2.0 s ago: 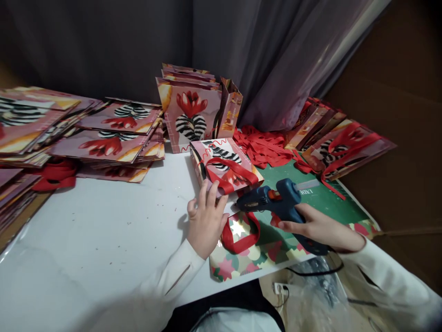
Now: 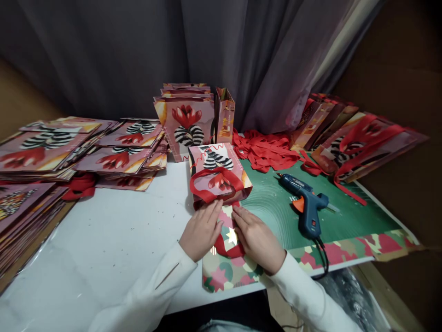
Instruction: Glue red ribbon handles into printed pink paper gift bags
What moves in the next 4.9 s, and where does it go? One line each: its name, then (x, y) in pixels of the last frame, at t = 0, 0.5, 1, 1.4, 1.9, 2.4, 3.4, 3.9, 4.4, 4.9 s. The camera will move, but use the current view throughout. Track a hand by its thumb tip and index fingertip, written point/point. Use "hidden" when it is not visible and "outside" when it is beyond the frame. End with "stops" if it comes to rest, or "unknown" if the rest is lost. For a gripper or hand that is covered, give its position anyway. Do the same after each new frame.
left hand: (221, 220)/(222, 203) (222, 221)/(220, 203) (222, 221)/(220, 204) (221, 219)/(220, 203) (224, 213)/(222, 199) (210, 212)/(216, 204) unknown
right hand: (239, 228)/(229, 213) (238, 228)/(230, 212) (236, 221)/(229, 207) (229, 212)/(224, 202) (242, 207)/(231, 197) (245, 208)/(234, 202) unknown

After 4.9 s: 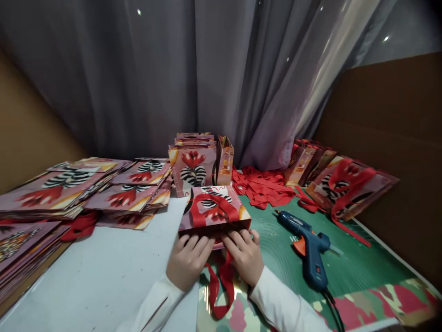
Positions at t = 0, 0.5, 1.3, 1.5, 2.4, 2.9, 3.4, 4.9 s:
pink printed gift bag with red ribbon handles: (214, 211) (212, 210) (205, 210) (203, 210) (211, 214) (203, 213) (207, 217) (210, 219)
left hand: (207, 246)/(214, 239) (203, 242)/(211, 235) (199, 237)/(204, 230) (197, 239)/(203, 232) (207, 248)/(215, 240) (201, 245)/(208, 236) (195, 262)/(211, 243) (236, 304)/(245, 295)
right hand: (229, 245)/(221, 235) (238, 246)/(226, 237) (258, 229)/(254, 220) (235, 234)/(236, 231) (248, 236)/(245, 248) (272, 226)/(270, 233) (340, 227)/(311, 208) (313, 258)/(308, 248)

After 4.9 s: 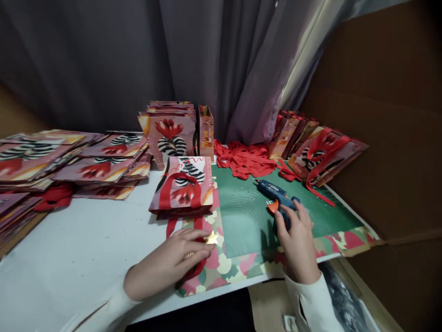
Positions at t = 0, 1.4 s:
left hand: (206, 250)/(217, 245) (203, 218)/(213, 210)
right hand: (278, 214)/(277, 208) (218, 205)/(219, 213)

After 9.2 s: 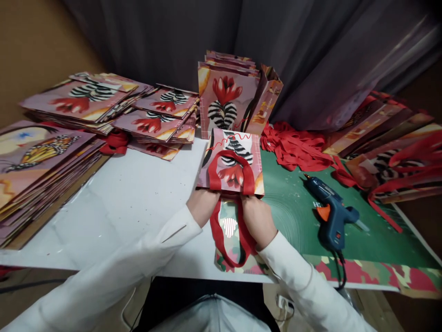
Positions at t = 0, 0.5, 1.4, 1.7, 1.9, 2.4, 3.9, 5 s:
right hand: (247, 203)/(242, 205) (254, 208)/(248, 207) (257, 195)/(248, 182) (257, 199)/(244, 183) (266, 199)/(254, 185) (270, 201)/(259, 190) (239, 201)/(226, 194) (355, 212)/(306, 194)

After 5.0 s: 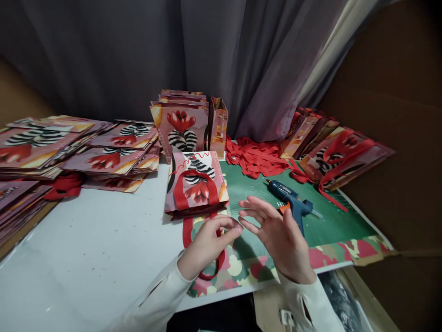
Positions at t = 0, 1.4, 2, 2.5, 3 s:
left hand: (242, 228)/(242, 234) (247, 214)/(263, 226) (225, 203)/(248, 209) (218, 203)/(241, 207) (217, 210)/(236, 215)
right hand: (285, 207)/(248, 200) (272, 232)/(267, 233) (364, 268)/(363, 275) (371, 270)/(361, 275) (354, 258)/(353, 257)

